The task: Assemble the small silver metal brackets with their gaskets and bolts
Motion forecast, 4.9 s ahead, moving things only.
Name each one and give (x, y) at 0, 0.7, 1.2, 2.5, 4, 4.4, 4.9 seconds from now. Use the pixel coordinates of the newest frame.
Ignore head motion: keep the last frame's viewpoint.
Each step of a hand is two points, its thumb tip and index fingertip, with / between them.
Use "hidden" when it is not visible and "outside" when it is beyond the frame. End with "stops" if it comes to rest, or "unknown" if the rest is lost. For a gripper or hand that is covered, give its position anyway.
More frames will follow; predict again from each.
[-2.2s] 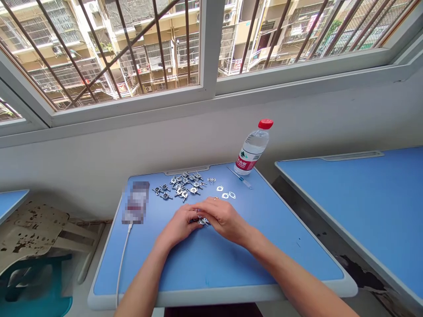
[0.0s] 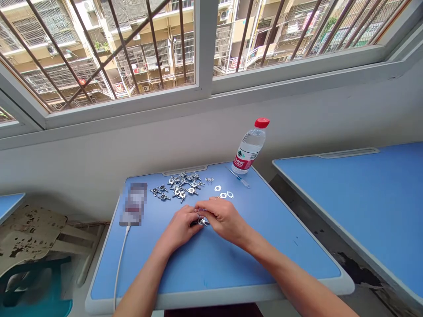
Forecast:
silver bracket with cover plate: (203, 221) (199, 222) (201, 222) (203, 222) (189, 201) (189, 197) (189, 197)
thin metal hex key: (201, 212) hidden hidden (206, 214) (221, 183) (217, 186) (217, 188)
left hand: (202, 224)/(205, 226) (197, 224)/(202, 226) (201, 225)/(206, 225) (202, 224)/(206, 223) (186, 206)/(192, 201) (193, 212)/(199, 211) (192, 218)/(201, 215)
right hand: (202, 208)/(199, 218) (199, 211)/(189, 211) (200, 211)/(190, 216) (208, 208)/(206, 212) (226, 176)/(227, 177) (222, 179)/(224, 180) (220, 180)/(224, 180)

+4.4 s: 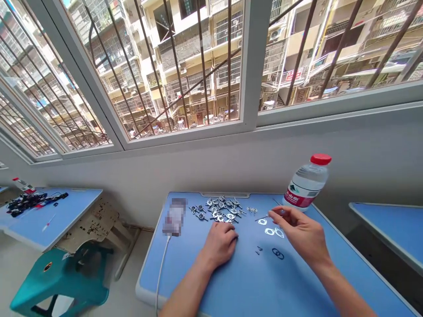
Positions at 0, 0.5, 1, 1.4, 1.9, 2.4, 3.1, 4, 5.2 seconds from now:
thin metal hex key: (263, 217) (264, 220) (272, 218) (282, 219) (281, 220) (278, 224) hidden (284, 204) (284, 204)
open metal bracket body: (200, 217) (200, 217) (200, 217) (203, 213) (202, 224) (227, 244) (235, 249) (239, 256) (239, 256)
left hand: (233, 238)/(240, 239) (231, 244)/(242, 244) (228, 239)/(236, 243) (204, 222)/(210, 216) (201, 226)/(206, 225) (224, 246)/(229, 249) (235, 253)/(238, 250) (241, 259)/(244, 257) (239, 267)/(240, 252)
right hand: (269, 212)/(271, 212) (267, 212)/(271, 213) (277, 206)/(281, 207) (287, 202)/(289, 202) (285, 204)/(288, 205) (278, 206)/(282, 207) unknown

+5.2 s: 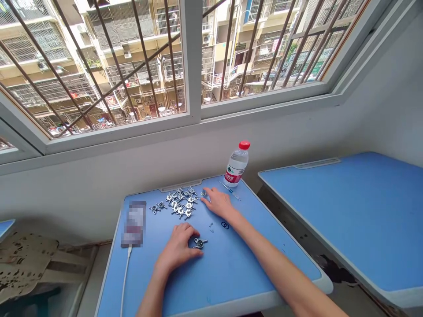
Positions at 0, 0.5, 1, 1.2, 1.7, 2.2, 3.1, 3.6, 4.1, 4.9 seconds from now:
small silver lever insert: (204, 194) (208, 197) (211, 196) (205, 222) (199, 240) stops
black ring gasket: (223, 224) (223, 224) (223, 224) (223, 224) (223, 224) (223, 224) (225, 223) (225, 207) stops
left hand: (201, 253)/(200, 240) (199, 250)/(200, 240) (198, 247)/(200, 242) (197, 245)/(200, 242) (198, 243)/(199, 241) (200, 243)/(201, 240) (196, 244)/(201, 237) (196, 243)/(202, 238) (196, 241)/(201, 238) (173, 218)/(169, 229)
right hand: (203, 198)/(205, 192) (212, 201)/(210, 203) (215, 197)/(213, 200) (208, 219)/(211, 223) (206, 240)/(206, 246) (223, 204)/(222, 208) (229, 224)/(228, 226) (226, 211)/(227, 215) (224, 209)/(226, 213) (225, 204)/(227, 208)

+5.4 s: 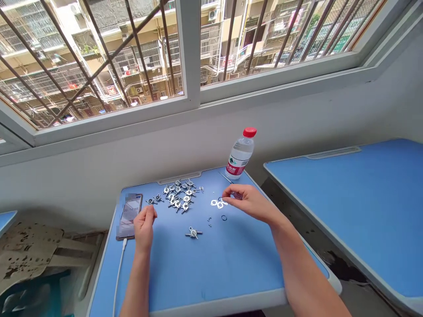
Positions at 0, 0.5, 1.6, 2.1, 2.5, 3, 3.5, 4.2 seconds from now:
black ring gasket: (221, 200) (198, 232) (195, 234) hidden hidden hidden hidden hidden
left hand: (154, 205)/(155, 220) (189, 238)/(196, 232) (192, 233)/(199, 237) stops
right hand: (223, 198)/(225, 203) (208, 235)/(203, 240) (201, 235)/(201, 243) (199, 227)/(196, 228) (231, 213)/(227, 211) (226, 210)/(225, 215) (219, 205)/(216, 210) (215, 206)/(214, 210)

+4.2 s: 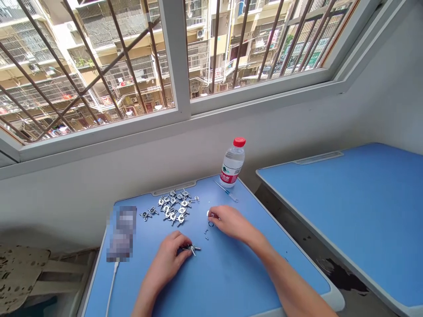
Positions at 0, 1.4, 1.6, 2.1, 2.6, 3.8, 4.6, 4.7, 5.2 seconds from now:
silver bracket with cover plate: (172, 217) (169, 227) (168, 229) (175, 231) (174, 231) (173, 223) stops
left hand: (189, 251)/(193, 251) (167, 232)/(175, 230) (165, 233)/(172, 234) (169, 233)/(175, 234) (170, 233)/(176, 231) (189, 253)/(195, 248) (188, 254)/(195, 248) (188, 254)/(195, 248) (187, 254)/(192, 253)
right hand: (211, 218)/(210, 222) (211, 217)/(210, 223) (211, 217)/(210, 222) (212, 215)/(211, 220) (213, 215)/(212, 220) (212, 217)/(210, 221) (220, 211)/(217, 206) (220, 212)/(216, 205) (222, 213)/(220, 213)

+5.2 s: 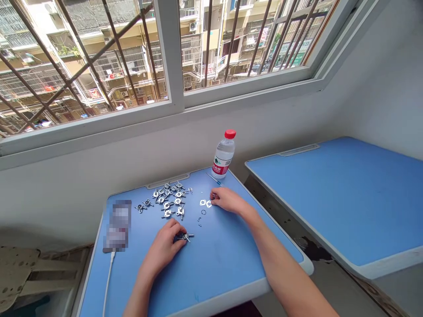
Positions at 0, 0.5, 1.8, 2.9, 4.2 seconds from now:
flat silver cover plate: (213, 199) (215, 200) (210, 201) (205, 201) (187, 212)
left hand: (182, 241)/(186, 239) (182, 240)/(186, 239) (183, 240)/(186, 238) (182, 239)/(186, 237) (168, 219)/(178, 209)
right hand: (214, 202)/(212, 202) (219, 205)/(216, 206) (214, 202)/(210, 204) (210, 201)/(208, 204) (189, 212)/(190, 214)

